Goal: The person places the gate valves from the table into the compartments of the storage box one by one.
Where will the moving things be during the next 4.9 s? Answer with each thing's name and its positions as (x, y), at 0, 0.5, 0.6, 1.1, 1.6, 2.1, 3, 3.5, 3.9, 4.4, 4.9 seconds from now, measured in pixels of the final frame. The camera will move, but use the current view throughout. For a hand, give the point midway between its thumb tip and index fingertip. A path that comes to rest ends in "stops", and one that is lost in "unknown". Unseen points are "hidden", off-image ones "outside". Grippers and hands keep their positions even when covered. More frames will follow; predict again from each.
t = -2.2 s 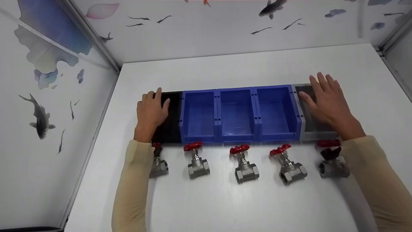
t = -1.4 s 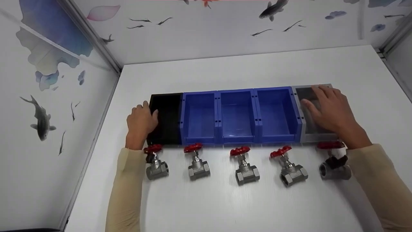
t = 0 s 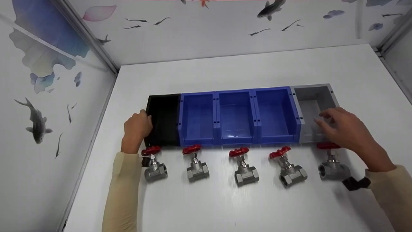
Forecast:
right hand: (319, 120) (332, 133) (334, 135) (339, 143) (339, 149) (337, 153) (328, 152) (327, 154) (325, 154) (323, 151) (325, 154)

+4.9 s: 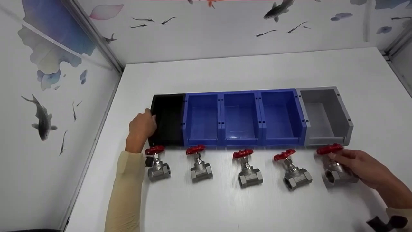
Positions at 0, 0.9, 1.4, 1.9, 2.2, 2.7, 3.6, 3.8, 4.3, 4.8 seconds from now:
steel gate valve with red handwheel: (337, 166) (340, 159) (340, 151) (338, 142) (337, 138) (334, 130) (329, 122) (328, 122) (324, 121) (320, 120)
right hand: (330, 158) (333, 150) (333, 139) (332, 130) (331, 125) (328, 119) (326, 113) (325, 112) (320, 111) (316, 109)

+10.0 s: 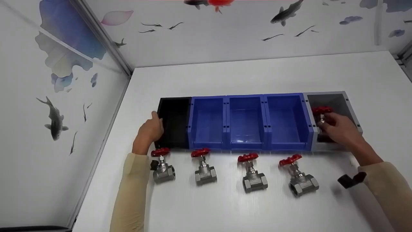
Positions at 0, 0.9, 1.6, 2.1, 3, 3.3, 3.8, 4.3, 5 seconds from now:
right hand: (323, 118) (325, 124) (316, 143) (306, 159) (302, 164) (302, 164) (299, 167) (298, 169) (298, 165)

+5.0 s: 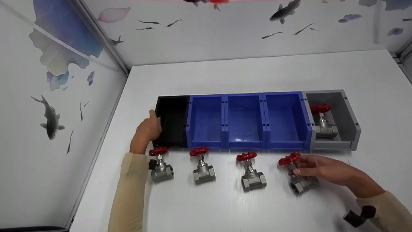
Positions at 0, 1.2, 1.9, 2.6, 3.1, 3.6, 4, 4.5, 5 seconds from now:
steel gate valve with red handwheel: (298, 174) (302, 171) (301, 170) (298, 166) (296, 162) (293, 156) (290, 151) (292, 147) (292, 141)
right hand: (296, 164) (296, 163) (295, 165) (293, 161) (292, 158) (289, 153) (288, 148) (289, 144) (288, 139)

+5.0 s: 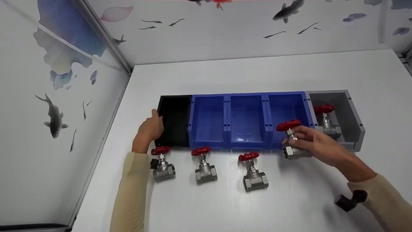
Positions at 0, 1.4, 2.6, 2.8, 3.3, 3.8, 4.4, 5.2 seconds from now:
steel gate valve with red handwheel: (294, 142) (291, 131) (287, 127) (285, 126) (283, 125) stops
right hand: (290, 139) (288, 128) (284, 122) (283, 122) (282, 122) (281, 120) stops

